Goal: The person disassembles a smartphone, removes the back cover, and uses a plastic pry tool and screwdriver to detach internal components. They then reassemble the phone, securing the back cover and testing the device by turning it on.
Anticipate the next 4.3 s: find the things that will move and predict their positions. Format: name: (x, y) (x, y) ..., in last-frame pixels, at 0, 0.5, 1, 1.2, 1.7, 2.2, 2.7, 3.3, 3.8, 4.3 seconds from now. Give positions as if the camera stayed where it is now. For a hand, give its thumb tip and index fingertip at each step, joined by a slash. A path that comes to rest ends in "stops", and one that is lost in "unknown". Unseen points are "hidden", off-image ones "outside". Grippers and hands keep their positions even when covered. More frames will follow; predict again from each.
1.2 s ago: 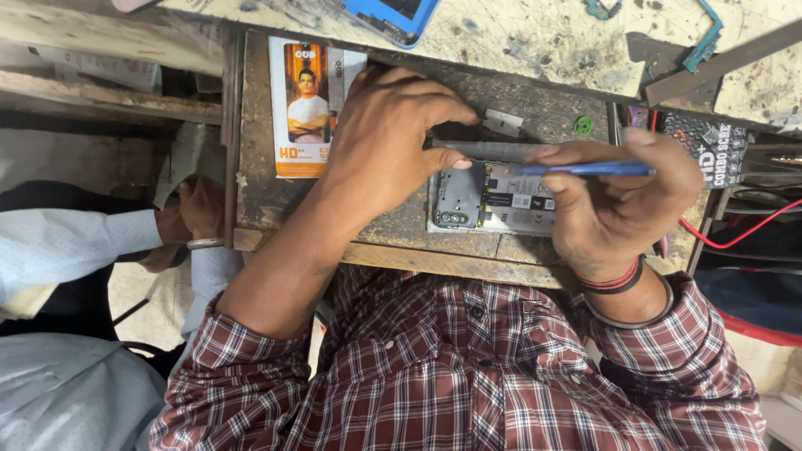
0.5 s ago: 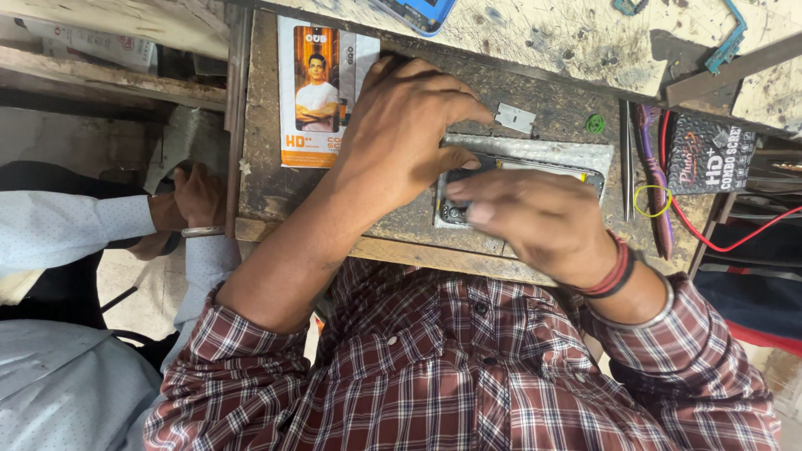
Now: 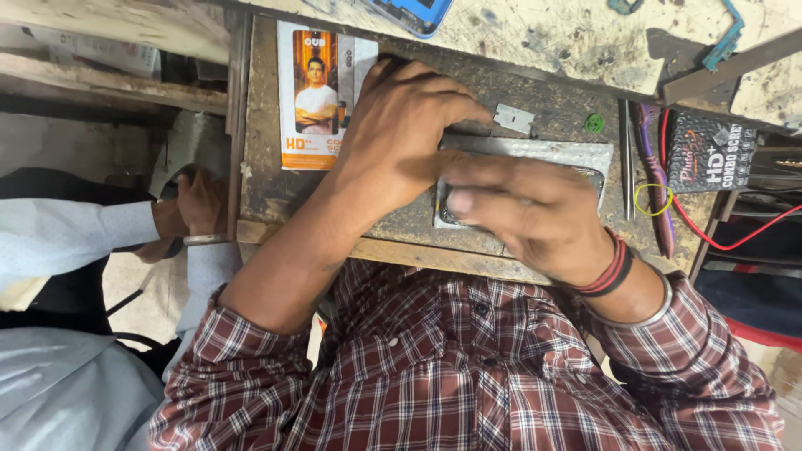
blue precision screwdriver: hidden hidden hidden (526, 179) outside (685, 8) (633, 87) (621, 119) (568, 181) (535, 202)
left hand: (468, 167)/(482, 119) (472, 178)/(481, 122) (473, 171)/(484, 122) (473, 173)/(487, 122) (481, 173)/(484, 121) (507, 132)/(503, 78) (517, 132)/(517, 113) (511, 141)/(506, 99) (482, 179)/(491, 123) (482, 177)/(494, 123)
right hand: (468, 217)/(458, 200) (463, 217)/(457, 197) (462, 211)/(452, 188) (517, 186)/(557, 149) outside (641, 32)/outside (614, 87)/(702, 51) (588, 117)/(693, 90) (541, 188)/(607, 138) (517, 216)/(542, 183)

